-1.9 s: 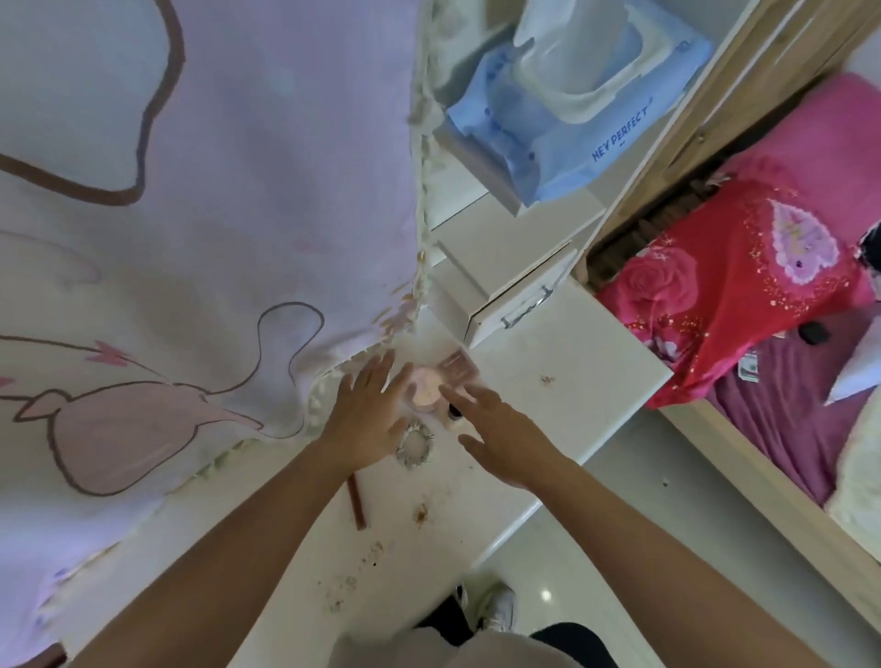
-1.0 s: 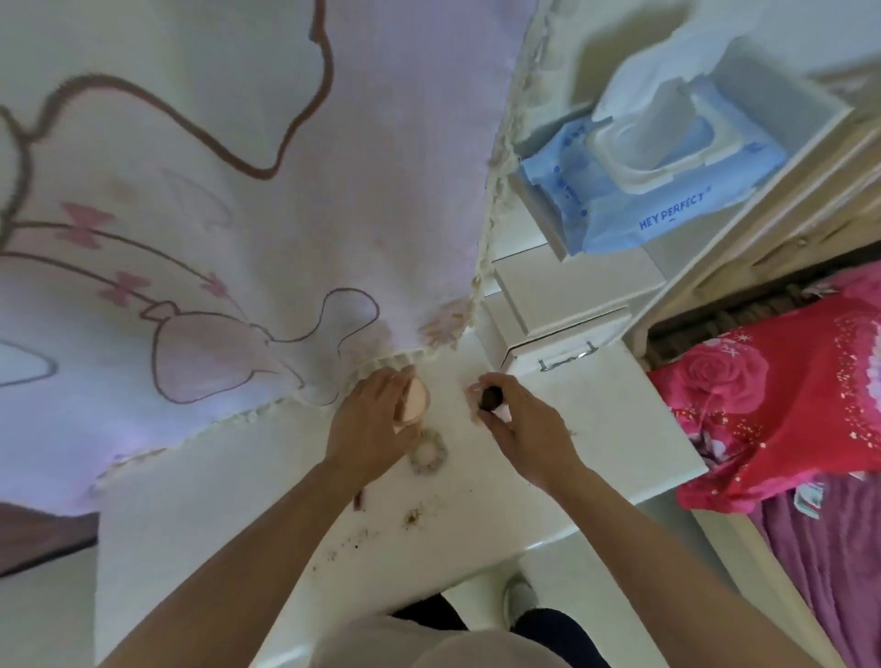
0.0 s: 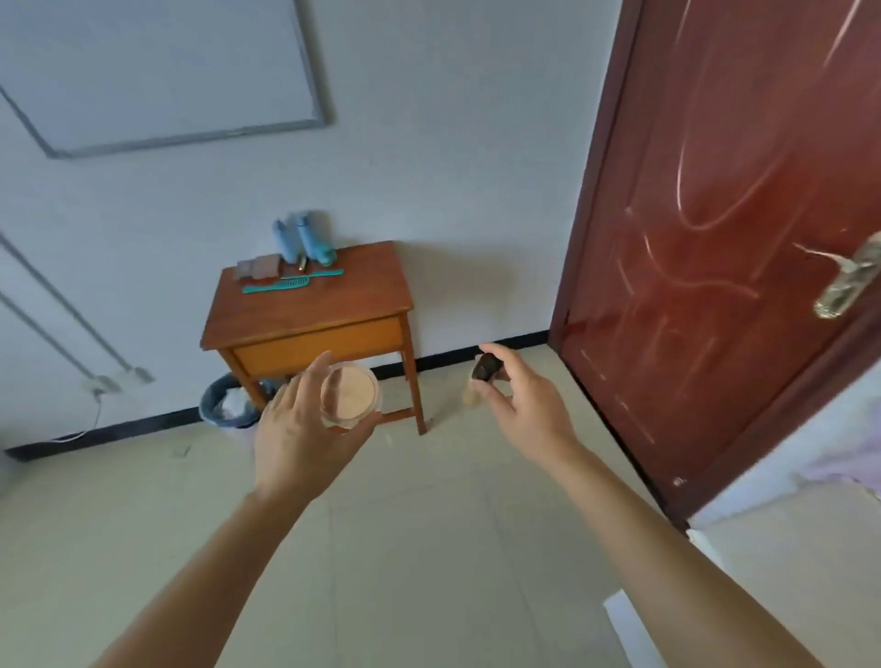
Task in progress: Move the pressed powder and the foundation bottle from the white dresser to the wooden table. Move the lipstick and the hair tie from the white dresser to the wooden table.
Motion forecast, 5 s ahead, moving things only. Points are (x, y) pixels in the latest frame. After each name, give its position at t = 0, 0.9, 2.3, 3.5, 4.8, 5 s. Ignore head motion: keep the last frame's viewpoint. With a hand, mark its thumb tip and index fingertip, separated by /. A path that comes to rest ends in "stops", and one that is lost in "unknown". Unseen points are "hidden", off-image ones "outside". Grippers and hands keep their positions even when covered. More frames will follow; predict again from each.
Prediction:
round pressed powder compact: (348, 394) (280, 230) (281, 261) (292, 264) stops
foundation bottle with black cap: (480, 377) (341, 218) (335, 244) hidden hidden hidden
left hand: (380, 417)/(326, 356) (297, 237)/(272, 212) (287, 262)/(275, 247) (334, 205)/(337, 195) outside outside
right hand: (476, 382)/(481, 348) (339, 219)/(338, 202) (330, 239)/(337, 236) (374, 214)/(396, 201) outside outside

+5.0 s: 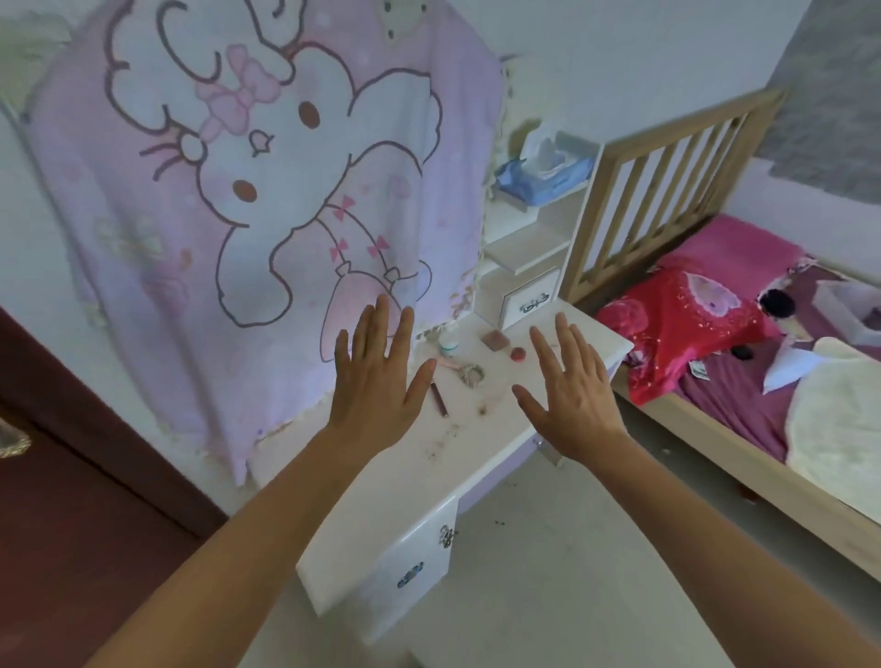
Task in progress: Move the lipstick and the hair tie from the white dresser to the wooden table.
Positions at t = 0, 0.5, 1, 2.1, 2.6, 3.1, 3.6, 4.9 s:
slim red lipstick with white end: (438, 398) (438, 398) (438, 398) (335, 449) outside hidden hidden hidden
cream scrunchie hair tie: (471, 375) (471, 375) (471, 375) (363, 390) outside hidden hidden hidden
left hand: (429, 360)/(404, 316) (451, 323)/(435, 302) (451, 368)/(427, 349) (354, 465)/(336, 454) outside unknown
right hand: (517, 382)/(541, 323) (508, 333)/(518, 302) (471, 361)/(469, 340) (368, 390)/(369, 396) outside unknown

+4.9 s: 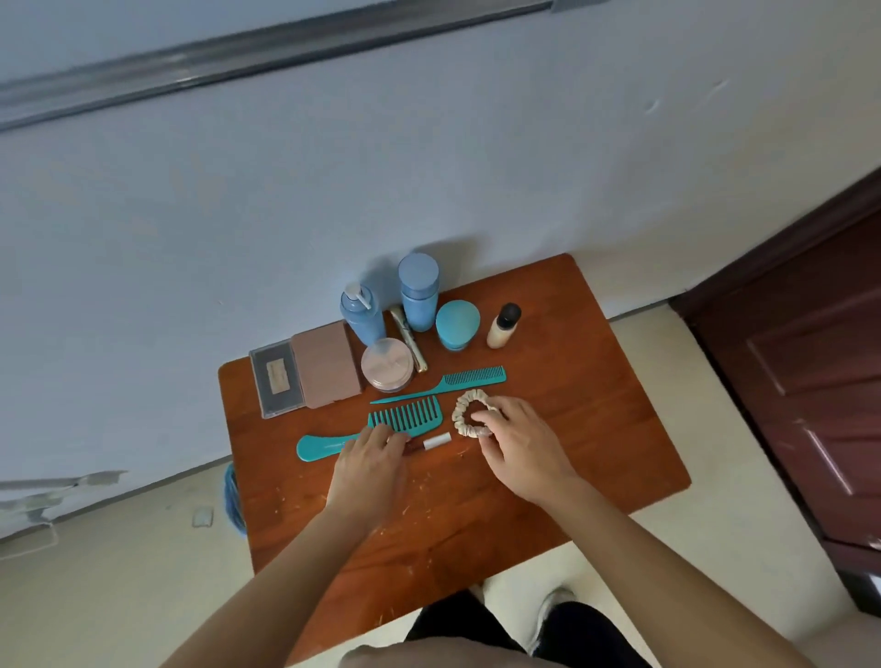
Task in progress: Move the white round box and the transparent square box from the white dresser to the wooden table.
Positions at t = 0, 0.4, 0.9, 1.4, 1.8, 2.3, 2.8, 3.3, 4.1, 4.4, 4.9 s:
slim red lipstick with white end: (416, 446) (399, 455) stops
left hand: (412, 456)/(407, 426) (510, 362)/(484, 300) outside unknown
right hand: (483, 435)/(476, 411) (684, 380)/(704, 325) outside unknown

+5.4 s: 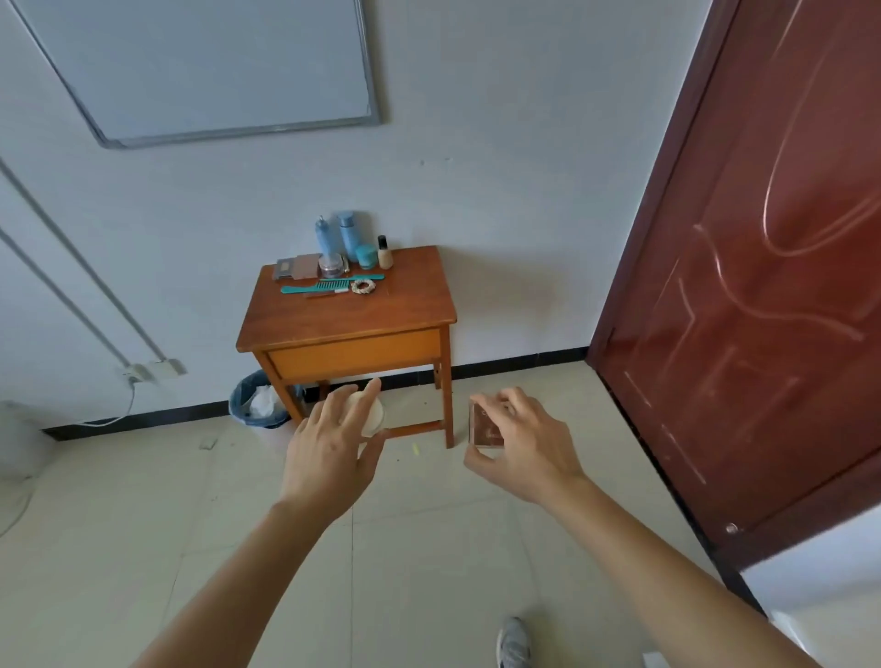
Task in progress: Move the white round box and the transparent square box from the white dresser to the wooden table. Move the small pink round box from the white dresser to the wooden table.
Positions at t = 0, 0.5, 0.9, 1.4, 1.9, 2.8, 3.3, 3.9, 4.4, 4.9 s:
white round jar: (363, 413) (381, 279) (373, 235) (392, 215) (401, 246) stops
transparent square box: (486, 423) (457, 280) (428, 243) (427, 219) (418, 247) stops
left hand: (384, 434)/(372, 384) (396, 289)/(381, 257) (385, 240)/(370, 222) (398, 214)/(391, 205) (400, 242)/(398, 234) (406, 162)/(407, 166) (563, 170)/(570, 175) outside outside outside
right hand: (467, 447)/(474, 398) (446, 288)/(448, 267) (418, 248)/(421, 230) (417, 221)/(422, 209) (416, 249)/(418, 242) (453, 179)/(458, 175) (606, 220)/(625, 214) outside unknown

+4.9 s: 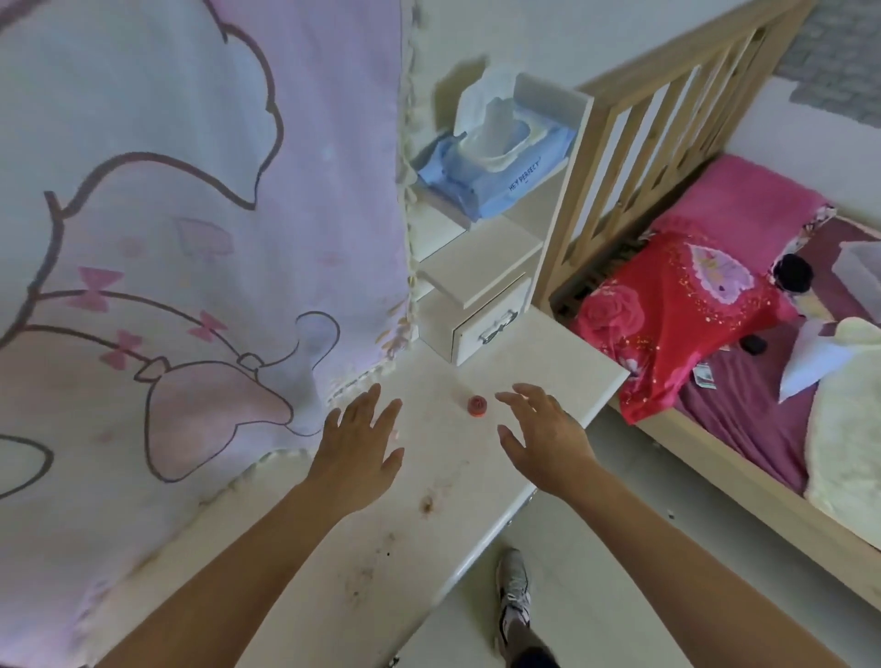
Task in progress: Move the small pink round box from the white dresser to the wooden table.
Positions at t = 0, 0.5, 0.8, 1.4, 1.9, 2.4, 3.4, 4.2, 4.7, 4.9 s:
small pink round box: (476, 405) (476, 405) (472, 420) (360, 400) outside hidden hidden hidden hidden hidden
slim pale pink tube: (378, 442) (385, 440) (389, 439) (301, 444) outside hidden hidden hidden hidden hidden
left hand: (401, 443)/(395, 396) (398, 432)/(390, 397) (374, 476)/(388, 447) (291, 473)/(296, 439) outside unknown
right hand: (502, 428)/(501, 395) (476, 408)/(458, 375) (488, 438)/(470, 424) (369, 403)/(358, 396) outside unknown

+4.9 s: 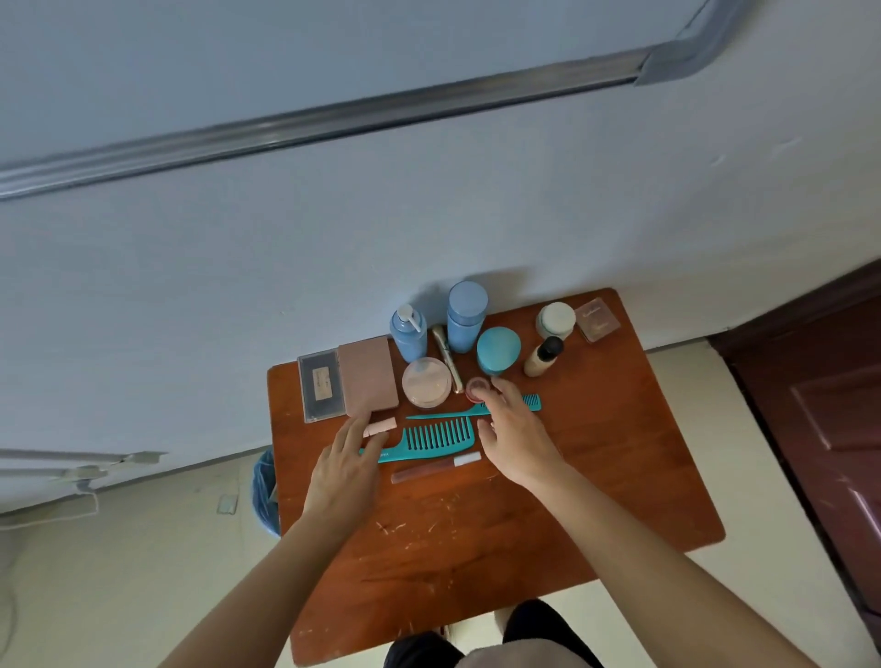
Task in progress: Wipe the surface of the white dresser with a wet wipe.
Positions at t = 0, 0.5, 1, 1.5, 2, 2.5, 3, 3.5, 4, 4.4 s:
left hand: (383, 471)/(388, 423) (458, 463)/(446, 394) outside unknown
right hand: (481, 419)/(474, 386) (608, 499)/(654, 446) unknown

